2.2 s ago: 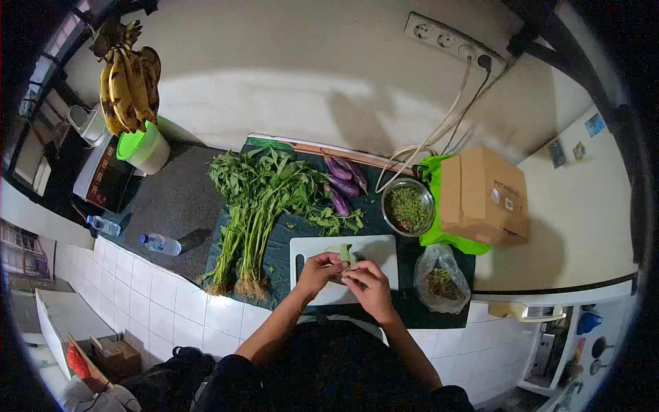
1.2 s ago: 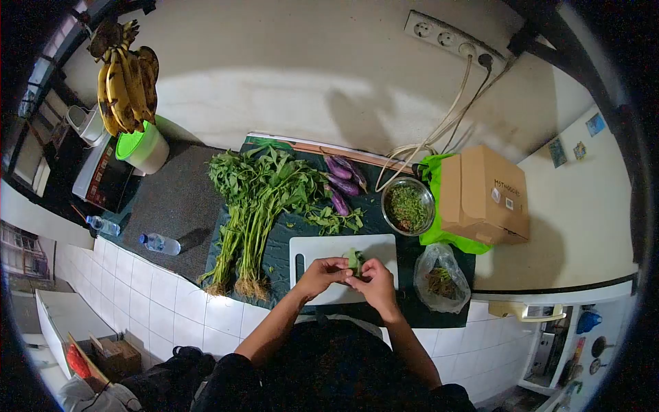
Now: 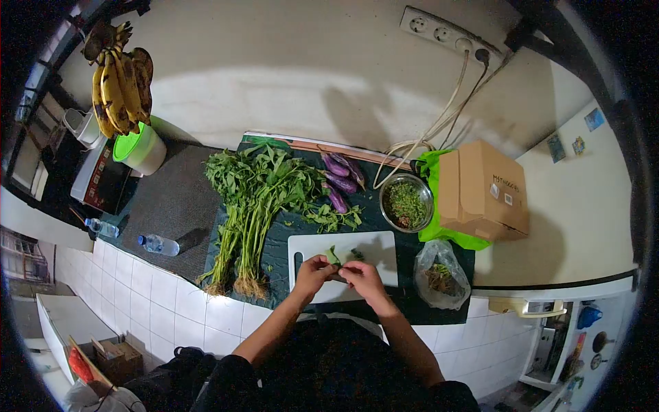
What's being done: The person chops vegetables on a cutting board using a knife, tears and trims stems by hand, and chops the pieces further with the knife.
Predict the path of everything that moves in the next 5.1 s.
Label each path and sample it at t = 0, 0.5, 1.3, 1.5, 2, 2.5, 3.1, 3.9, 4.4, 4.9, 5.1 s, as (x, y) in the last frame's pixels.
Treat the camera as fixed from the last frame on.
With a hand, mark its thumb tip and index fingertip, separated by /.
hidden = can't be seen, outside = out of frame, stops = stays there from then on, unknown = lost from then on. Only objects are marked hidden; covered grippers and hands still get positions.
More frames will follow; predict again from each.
small bunch of green leaves: (333, 257) (319, 251) (326, 252) (327, 253) (327, 253) (321, 253) (321, 254) (326, 249) (327, 252) (333, 252) (334, 252)
left hand: (335, 266)/(334, 264) (320, 258)/(314, 254) (325, 256)/(329, 248) (323, 256)/(326, 250) (320, 253)/(323, 252) (313, 259)/(320, 253) (313, 257)/(314, 254) (319, 254)/(319, 253) (320, 260)/(326, 255) (324, 255)/(336, 252) (326, 259)/(336, 255)
right hand: (341, 272)/(341, 269) (321, 262)/(323, 259) (329, 264)/(333, 258) (332, 260)/(334, 255) (331, 261)/(331, 257) (332, 265)/(333, 261) (328, 260)/(330, 257) (336, 258)/(338, 255) (340, 269)/(339, 261) (346, 271)/(344, 255) (347, 272)/(345, 257)

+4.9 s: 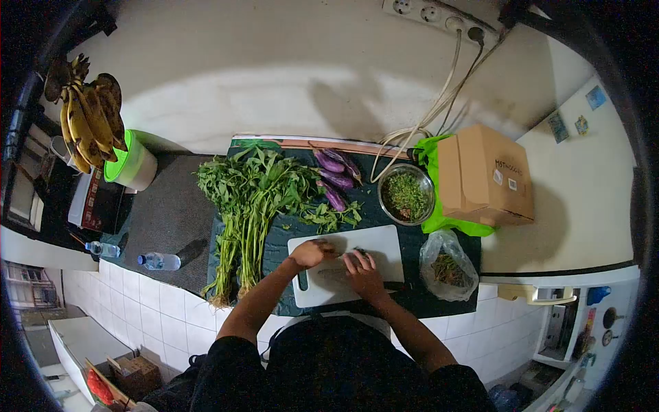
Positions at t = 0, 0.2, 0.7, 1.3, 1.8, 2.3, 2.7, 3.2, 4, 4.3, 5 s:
kitchen knife with dark handle: (386, 284) (386, 284) (368, 293) (376, 297) (367, 299) (372, 298) (372, 300) (369, 296) (369, 294) (368, 299) (363, 298)
left hand: (326, 257)/(337, 252) (327, 261)/(337, 255) (330, 263)/(342, 256) (337, 272)/(349, 261) (336, 271)/(344, 260) stops
right hand: (349, 272)/(346, 256) (351, 273)/(347, 258) (381, 293)/(382, 281) (374, 309)/(381, 298) (362, 297)/(369, 289) (361, 292)/(368, 281) (357, 296)/(366, 285) (356, 295)/(364, 286) (355, 285)/(363, 276) (355, 292)/(363, 282) (353, 292)/(361, 283)

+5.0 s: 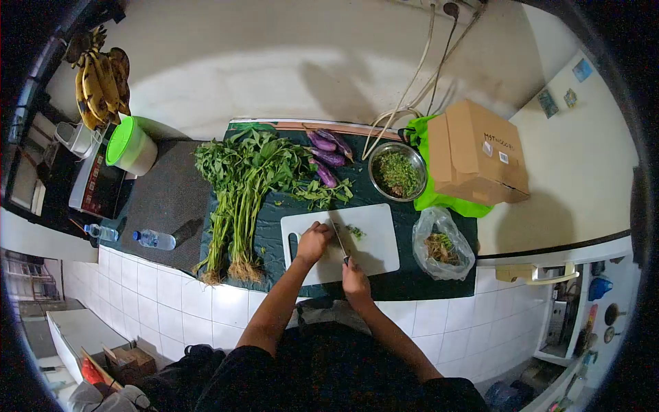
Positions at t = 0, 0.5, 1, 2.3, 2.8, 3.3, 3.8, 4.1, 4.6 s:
right hand: (343, 267)/(351, 258) (343, 267)/(352, 259) (344, 268)/(352, 261) (340, 271)/(350, 269) (340, 271)/(347, 270) (340, 274)/(347, 276) (342, 271)/(348, 273) stops

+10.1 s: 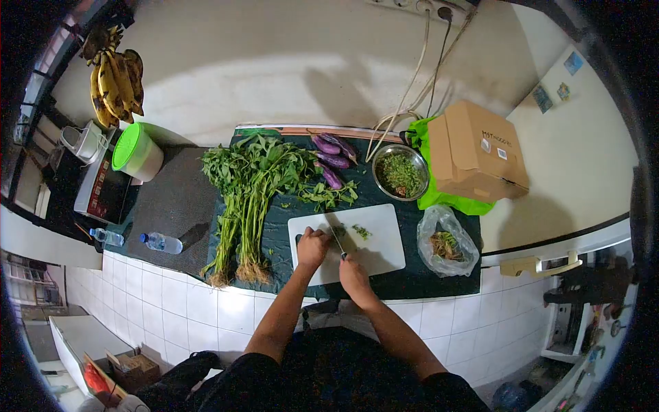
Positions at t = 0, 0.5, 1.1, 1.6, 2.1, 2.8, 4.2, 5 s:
right hand: (340, 260)/(346, 261) (341, 263)/(346, 265) (340, 260)/(345, 260) (340, 259)/(346, 262) (341, 262)/(347, 265) (342, 267)/(348, 267) (339, 260)/(345, 262) (340, 273)/(348, 274)

